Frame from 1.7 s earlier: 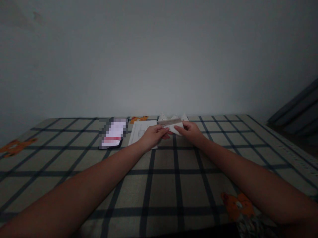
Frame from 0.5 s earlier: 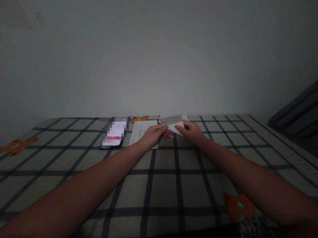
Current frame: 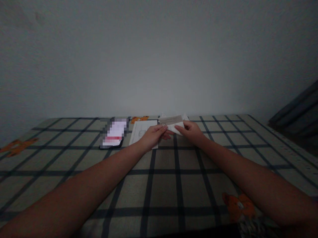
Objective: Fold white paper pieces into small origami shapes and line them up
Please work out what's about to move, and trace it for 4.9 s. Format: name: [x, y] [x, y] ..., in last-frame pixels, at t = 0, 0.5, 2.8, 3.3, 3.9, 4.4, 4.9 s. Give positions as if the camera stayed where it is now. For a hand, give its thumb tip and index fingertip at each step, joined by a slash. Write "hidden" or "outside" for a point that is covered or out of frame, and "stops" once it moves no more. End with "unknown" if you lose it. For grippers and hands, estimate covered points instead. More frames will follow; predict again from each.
left hand: [168, 126]/[172, 132] [168, 126]/[172, 131] [171, 132]/[171, 129] [171, 134]/[171, 129] [172, 135]/[170, 133] [171, 135]/[170, 136] [169, 130]/[168, 130]

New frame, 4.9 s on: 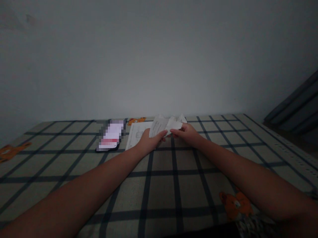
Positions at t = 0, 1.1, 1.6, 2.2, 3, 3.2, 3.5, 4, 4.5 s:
white printed folded paper: [165, 126] [166, 126] [165, 125] [165, 124] [171, 128] [172, 128] [171, 128] [168, 133] [165, 133]
left hand: [166, 132]/[165, 132] [167, 133]/[167, 137] [165, 133]/[165, 136] [163, 130]/[163, 134] [164, 128]/[164, 133] [164, 128]/[163, 132] [166, 131]/[166, 132] [165, 132]/[166, 135] [161, 126]/[164, 129]
right hand: [171, 131]/[172, 133] [171, 131]/[172, 136] [172, 128]/[174, 137] [174, 127]/[173, 134] [172, 134]/[168, 126] [172, 134]/[168, 126] [171, 134]/[168, 126] [174, 128]/[170, 122] [174, 131]/[167, 123]

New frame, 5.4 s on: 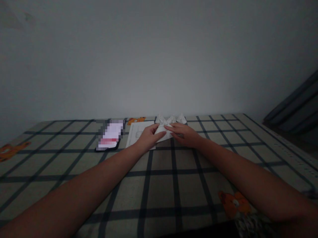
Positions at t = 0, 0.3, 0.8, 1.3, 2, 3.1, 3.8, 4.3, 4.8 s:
right hand: [174, 135]/[164, 127] [171, 134]/[166, 126] [172, 128]/[172, 129] [172, 128]/[172, 126] [171, 129]/[171, 127] [174, 126]/[175, 129] [174, 126]/[173, 129] [172, 128]/[172, 131] [172, 128]/[172, 132]

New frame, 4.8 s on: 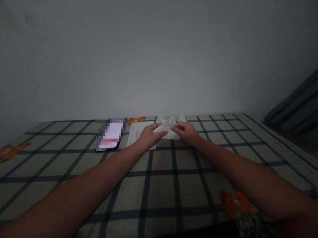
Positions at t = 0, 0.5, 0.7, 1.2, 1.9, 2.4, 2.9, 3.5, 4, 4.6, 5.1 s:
right hand: [172, 128]/[172, 132] [171, 129]/[171, 131] [171, 130]/[172, 134] [172, 129]/[172, 135] [172, 127]/[174, 135] [174, 124]/[178, 134] [174, 125]/[179, 135] [170, 140]/[167, 135] [170, 138]/[169, 136] [171, 137]/[171, 137] [171, 137]/[173, 136]

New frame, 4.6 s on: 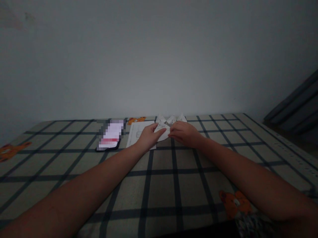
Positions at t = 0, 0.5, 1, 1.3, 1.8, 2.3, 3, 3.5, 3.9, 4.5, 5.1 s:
white printed folded paper: [163, 132] [164, 132] [164, 130] [168, 126] [170, 125] [171, 126] [170, 130] [168, 130] [168, 135] [170, 127] [165, 126]
left hand: [166, 129]/[165, 129] [167, 130]/[167, 129] [166, 128]/[165, 120] [165, 129]/[163, 118] [169, 133]/[170, 126] [168, 132]/[171, 129] [166, 132]/[163, 119] [168, 131]/[164, 125] [170, 135]/[169, 131] [166, 129]/[163, 117] [157, 126]/[160, 124]
right hand: [172, 137]/[171, 136] [171, 137]/[173, 136] [172, 136]/[168, 134] [174, 128]/[173, 129] [177, 124]/[176, 127] [178, 122]/[177, 126] [175, 126]/[173, 125] [175, 125]/[174, 126] [174, 126]/[176, 131] [176, 121]/[177, 125] [175, 127]/[172, 123]

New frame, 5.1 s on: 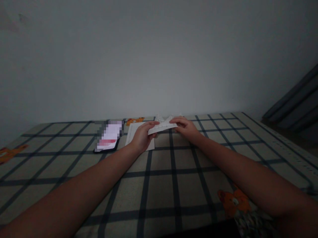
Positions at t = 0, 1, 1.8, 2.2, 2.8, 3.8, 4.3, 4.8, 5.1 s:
white printed folded paper: [163, 126] [167, 126] [167, 126] [167, 125] [166, 125] [167, 132] [166, 131] [165, 130] [165, 128]
left hand: [155, 126]/[158, 124] [160, 126]/[160, 121] [160, 125]/[160, 122] [161, 125]/[160, 120] [162, 126]/[163, 126] [164, 129]/[165, 130] [164, 130]/[166, 128] [165, 130]/[165, 128] [166, 132]/[166, 137]
right hand: [173, 127]/[170, 123] [175, 123]/[172, 119] [175, 122]/[173, 123] [174, 124]/[173, 120] [174, 124]/[173, 118] [171, 129]/[169, 129] [170, 131]/[168, 130] [170, 130]/[168, 130] [171, 128]/[170, 129]

